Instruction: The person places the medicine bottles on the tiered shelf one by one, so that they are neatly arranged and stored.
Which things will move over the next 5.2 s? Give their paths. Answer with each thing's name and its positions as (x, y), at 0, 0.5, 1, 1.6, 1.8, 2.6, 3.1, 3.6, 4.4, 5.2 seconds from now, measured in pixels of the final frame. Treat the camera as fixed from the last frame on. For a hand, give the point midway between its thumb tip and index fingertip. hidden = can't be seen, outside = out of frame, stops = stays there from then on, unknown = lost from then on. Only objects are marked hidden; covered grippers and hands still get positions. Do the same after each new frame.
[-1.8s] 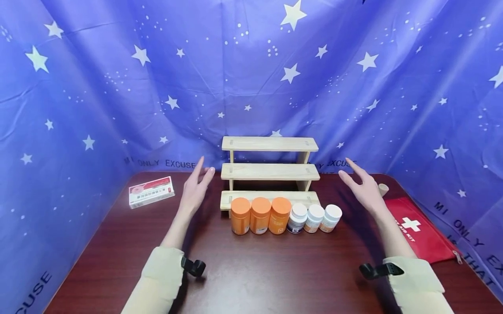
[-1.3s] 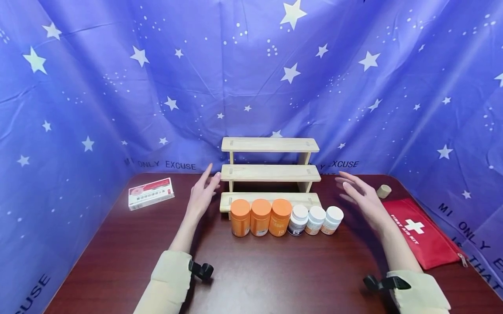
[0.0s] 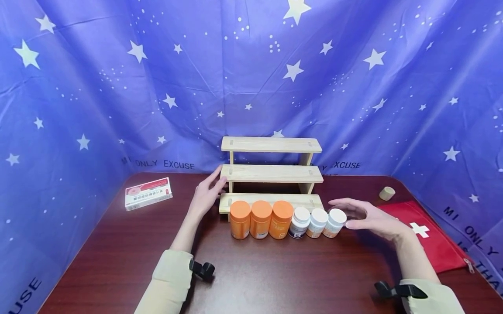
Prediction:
white medicine bottle with orange label: (335, 223) (334, 223) (334, 223) (338, 218) (340, 217) (345, 205) (340, 191) (335, 179) (312, 152) (285, 134)
right hand: (344, 214) (340, 219) (339, 219) (345, 215) (347, 213) (353, 200) (347, 186) (341, 173) (317, 143) (286, 125)

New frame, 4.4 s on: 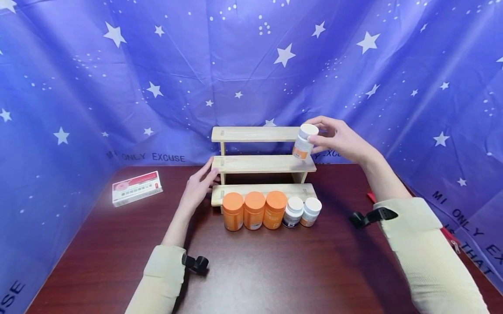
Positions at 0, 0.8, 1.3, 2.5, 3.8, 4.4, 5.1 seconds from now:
white medicine bottle with orange label: (305, 141) (277, 123) (259, 118) (241, 120) stops
right hand: (310, 133) (278, 114) (260, 109) (241, 110) (254, 117) (274, 120) (297, 131)

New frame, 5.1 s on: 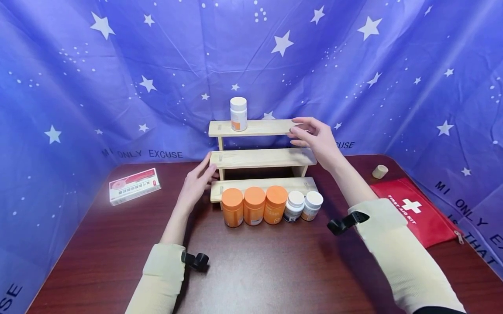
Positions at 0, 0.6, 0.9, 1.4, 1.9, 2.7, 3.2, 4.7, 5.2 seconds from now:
right hand: (296, 124) (307, 146) (313, 157) (319, 171) (324, 181) (320, 194) (319, 198) (318, 200) (321, 194)

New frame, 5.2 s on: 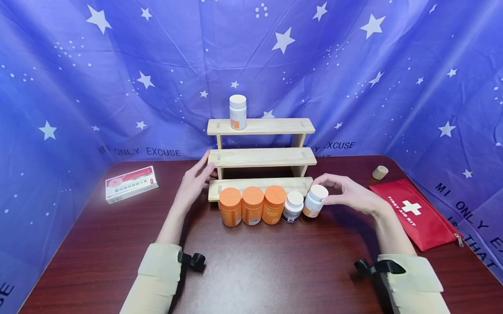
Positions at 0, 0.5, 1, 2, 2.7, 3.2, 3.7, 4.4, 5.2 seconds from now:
white medicine bottle with orange label: (315, 201) (317, 199) (318, 197) (319, 186) (313, 170) (301, 143) (282, 116) (266, 111) (266, 112)
right hand: (321, 195) (323, 193) (324, 191) (324, 181) (319, 163) (307, 133) (287, 104) (269, 99) (278, 100)

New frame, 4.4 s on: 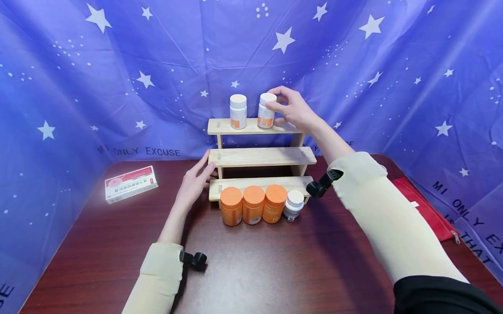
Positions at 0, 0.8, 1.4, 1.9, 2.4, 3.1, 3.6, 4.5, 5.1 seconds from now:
white medicine bottle with dark blue label: (293, 206) (293, 206) (293, 206) (293, 206) (293, 206) (293, 204) (296, 200) (309, 170) (310, 138)
right hand: (269, 99) (278, 100) (311, 129) (306, 166) (300, 183) (295, 201) (301, 194) (317, 162) (316, 129)

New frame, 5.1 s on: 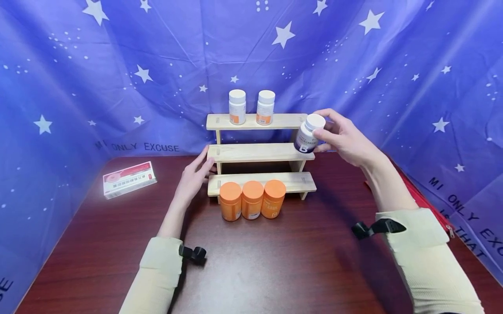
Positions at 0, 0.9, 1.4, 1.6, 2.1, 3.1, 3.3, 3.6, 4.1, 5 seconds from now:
white medicine bottle with dark blue label: (310, 133) (296, 102) (291, 106) stops
right hand: (315, 125) (300, 89) (295, 94) (295, 95) (302, 91) (310, 144) (299, 154) (285, 169) (275, 191) (277, 192)

